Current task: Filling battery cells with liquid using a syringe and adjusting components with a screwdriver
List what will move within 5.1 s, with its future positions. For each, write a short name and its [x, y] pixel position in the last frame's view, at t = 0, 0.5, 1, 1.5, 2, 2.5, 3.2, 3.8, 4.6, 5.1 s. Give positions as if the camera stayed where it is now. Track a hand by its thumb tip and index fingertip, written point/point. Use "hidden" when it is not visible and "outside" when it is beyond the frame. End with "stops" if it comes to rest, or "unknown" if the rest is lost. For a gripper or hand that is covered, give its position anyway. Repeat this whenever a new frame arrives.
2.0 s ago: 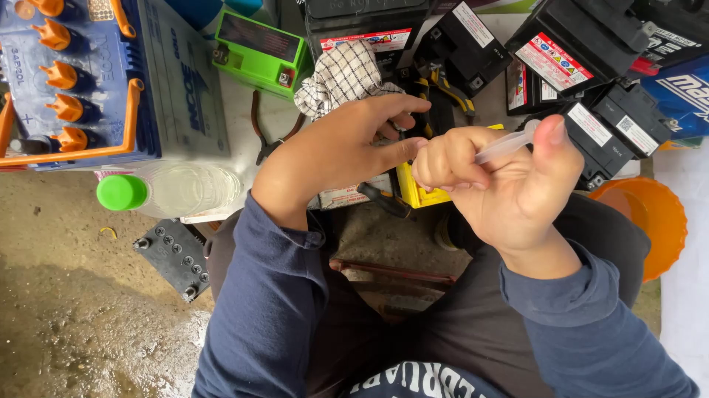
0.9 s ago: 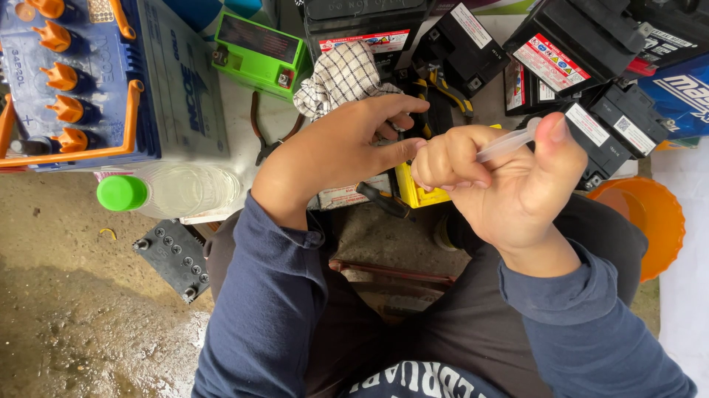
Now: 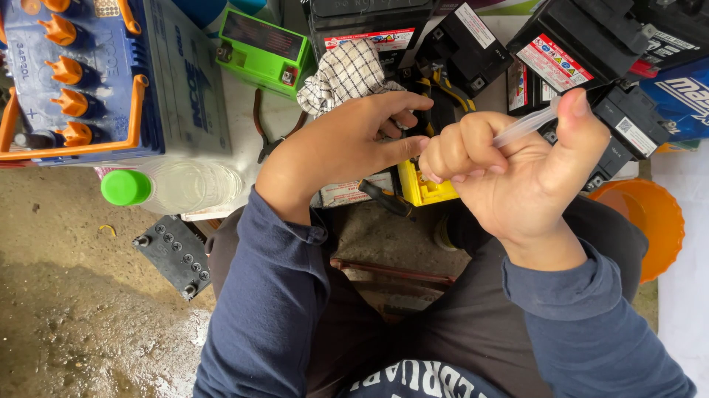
clear plastic syringe: [504, 137] [503, 138] [482, 142] [498, 121] [466, 133] [460, 140] [460, 147] [458, 151] [546, 120] [502, 134]
left hand: [425, 144]/[431, 106] [425, 145]/[431, 106] [406, 146]/[428, 128] [433, 148]/[449, 107] [444, 175]/[454, 167] [434, 178]/[444, 168] [438, 182]/[434, 180] [435, 182]/[426, 184] [428, 173]/[451, 120] [416, 134]/[440, 106]
right hand: [577, 98]/[504, 169] [575, 98]/[503, 169] [567, 112]/[470, 172] [496, 129]/[458, 141] [459, 140]/[423, 137] [447, 141]/[436, 116] [452, 140]/[438, 125] [465, 135]/[447, 119] [518, 129]/[486, 113] [585, 112]/[483, 169]

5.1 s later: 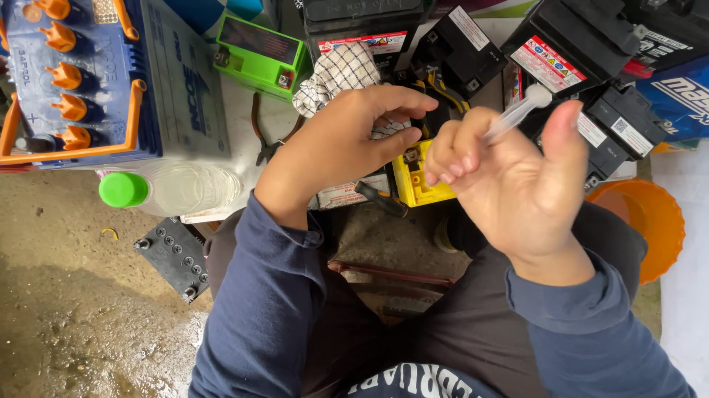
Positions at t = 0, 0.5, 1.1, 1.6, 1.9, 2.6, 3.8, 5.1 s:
clear plastic syringe: [494, 132] [482, 146] [537, 130] [575, 121] [610, 111] [579, 127] stops
right hand: [574, 108]/[477, 166] [555, 103]/[484, 183] [632, 94]/[536, 171] [675, 91]/[571, 161] outside/[595, 156] [671, 95]/[573, 162] [659, 95]/[567, 164] [651, 97]/[567, 163]

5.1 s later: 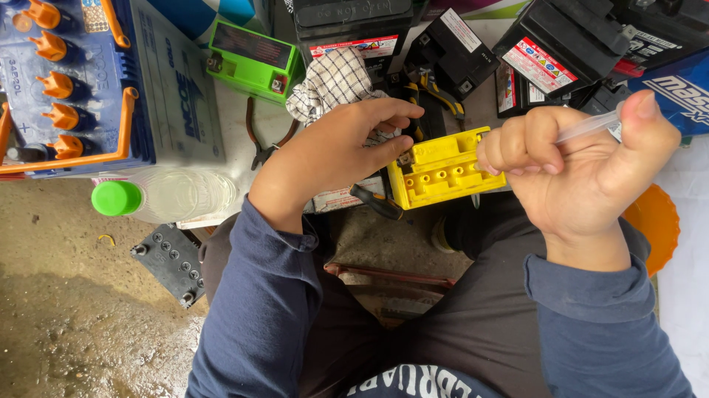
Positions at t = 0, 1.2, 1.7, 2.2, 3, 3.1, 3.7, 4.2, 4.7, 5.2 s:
clear plastic syringe: [566, 134] [557, 135] [558, 134] [559, 136] [552, 142] [553, 142] [543, 144] [540, 146] [536, 131] [529, 128]
right hand: [639, 102]/[560, 166] [616, 107]/[545, 150] [608, 110]/[546, 148] [603, 112]/[545, 146] [591, 117]/[548, 143] [590, 118]/[548, 140] [571, 123]/[542, 136] [546, 131]/[541, 123] [571, 132]/[547, 115] [545, 119]/[536, 89]

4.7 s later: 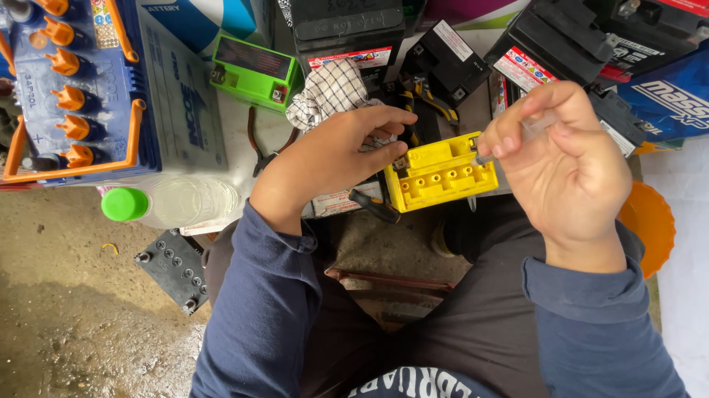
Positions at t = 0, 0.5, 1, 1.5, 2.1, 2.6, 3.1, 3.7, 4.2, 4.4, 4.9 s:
clear plastic syringe: [523, 135] [517, 132] [507, 142] [499, 147] [506, 150] [512, 145] [520, 142] [512, 123] [467, 133] [441, 150] [436, 156]
left hand: [402, 149]/[418, 121] [427, 127]/[447, 105] [491, 170]/[506, 143] [494, 171]/[496, 164] [498, 172]/[491, 161] [497, 172]/[494, 163] [496, 171]/[484, 167] [478, 162]/[498, 145] [453, 155]/[457, 159] [432, 171]/[437, 166] [434, 177]/[438, 165]
right hand: [556, 135]/[533, 119] [531, 123]/[522, 95] [515, 132]/[511, 121] [506, 139]/[494, 125] [514, 140]/[515, 123] [526, 128]/[531, 108] [547, 113]/[561, 98] [551, 84]/[562, 49] [485, 114]/[501, 67] [459, 134]/[463, 94] [450, 142]/[449, 107]

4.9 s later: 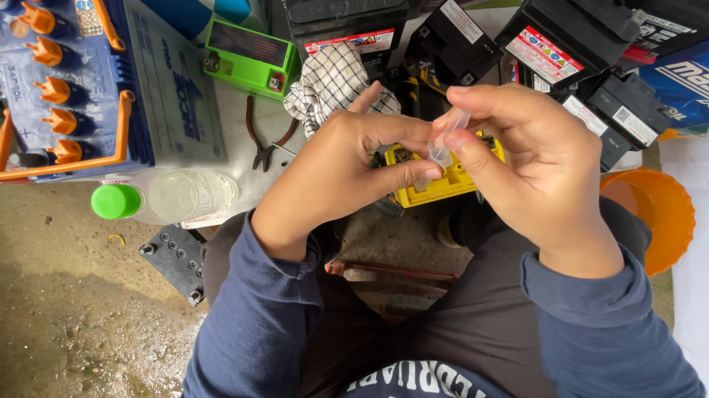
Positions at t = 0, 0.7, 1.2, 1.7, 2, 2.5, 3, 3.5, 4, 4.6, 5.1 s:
clear plastic syringe: [440, 150] [442, 150] [447, 129] [522, 109] [613, 83] [549, 100] [613, 148] [619, 142] [551, 99] [538, 100] [594, 106]
yellow battery: [445, 171] [445, 171] [445, 171] [445, 171] [449, 166] [454, 172] [467, 176] [465, 176] [448, 167] stops
black and orange screwdriver: [385, 206] [385, 206] [385, 206] [385, 206] [385, 206] [385, 206] [385, 206] [385, 206] [385, 206] [385, 206] [355, 205]
left hand: [437, 173]/[442, 159] [438, 180]/[447, 150] [435, 164]/[443, 124] [411, 240]/[409, 135] [426, 223]/[403, 136] [426, 213]/[417, 146] [437, 213]/[425, 150] [435, 211]/[421, 148] [436, 214]/[408, 143] [388, 226]/[375, 152] [349, 211]/[359, 194]
right hand: [455, 135]/[455, 96] [462, 97]/[463, 88] [435, 132]/[440, 63] [524, 112]/[503, 106] [572, 88]/[554, 95] [528, 88]/[491, 121] [591, 123]/[538, 146] [594, 117]/[538, 141] [530, 88]/[499, 127] [509, 92]/[493, 117] [562, 86]/[553, 94]

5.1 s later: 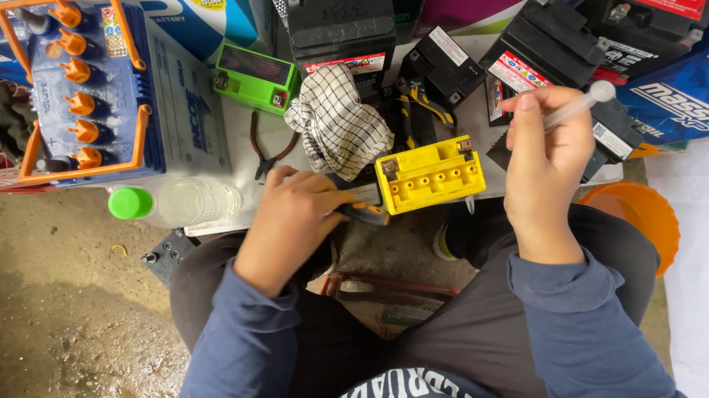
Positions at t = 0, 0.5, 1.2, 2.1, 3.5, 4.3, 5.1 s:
clear plastic syringe: [557, 117] [536, 144] [537, 137] hidden [668, 191] [653, 205] [661, 200]
black and orange screwdriver: [348, 209] [313, 126] [380, 143] [638, 132] [584, 145] [589, 140] [577, 140]
left hand: [342, 215]/[352, 200] [323, 147]/[334, 106] [387, 172]/[407, 162] [452, 127]/[464, 99] [452, 147]/[465, 133] [452, 148]/[464, 134] [424, 140]/[449, 121]
right hand: [529, 99]/[522, 107] [474, 139]/[473, 105] [490, 123]/[486, 104] outside [560, 147]/[619, 117] [592, 143]/[631, 84] [643, 151]/[651, 87]

